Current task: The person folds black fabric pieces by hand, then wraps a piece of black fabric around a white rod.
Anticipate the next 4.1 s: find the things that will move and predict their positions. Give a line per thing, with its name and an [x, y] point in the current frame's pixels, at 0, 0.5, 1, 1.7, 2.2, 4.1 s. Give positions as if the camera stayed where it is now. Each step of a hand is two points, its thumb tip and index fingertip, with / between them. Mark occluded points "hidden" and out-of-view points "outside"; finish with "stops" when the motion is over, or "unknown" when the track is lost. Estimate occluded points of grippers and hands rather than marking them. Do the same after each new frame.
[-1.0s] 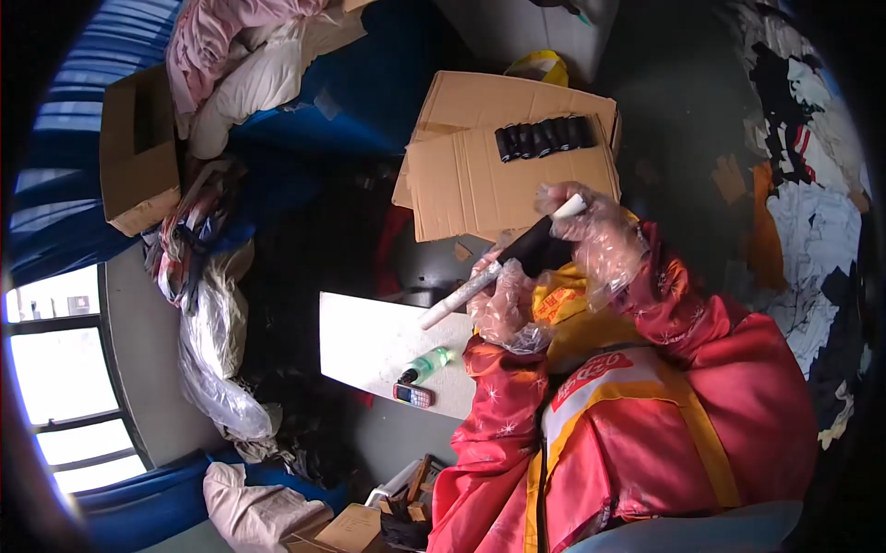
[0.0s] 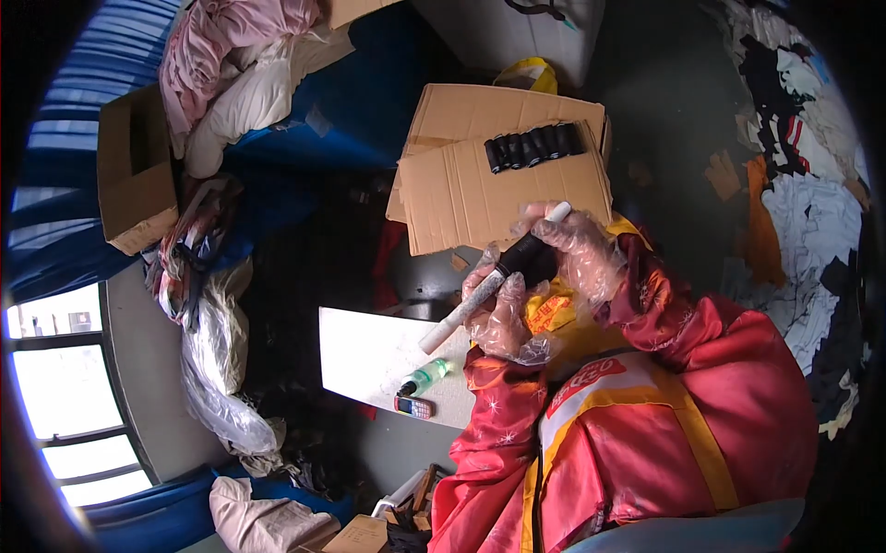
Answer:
left hand: [510, 280]/[486, 263] [491, 280]/[481, 267] [503, 273]/[504, 260] [515, 285]/[492, 267] [509, 280]/[492, 262] [517, 281]/[509, 264]
right hand: [545, 225]/[532, 215] [548, 231]/[533, 214] [535, 255]/[530, 239] [539, 247]/[532, 221] [536, 249]/[526, 238] [537, 239]/[522, 238]

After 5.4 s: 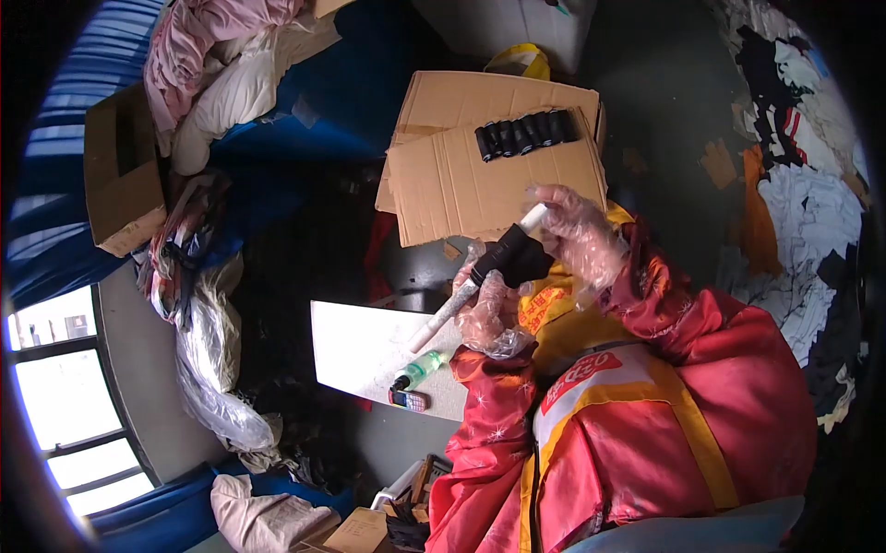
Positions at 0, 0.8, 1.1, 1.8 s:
left hand: [491, 274]/[482, 261] [513, 273]/[500, 253] [501, 276]/[486, 257] [506, 275]/[494, 255]

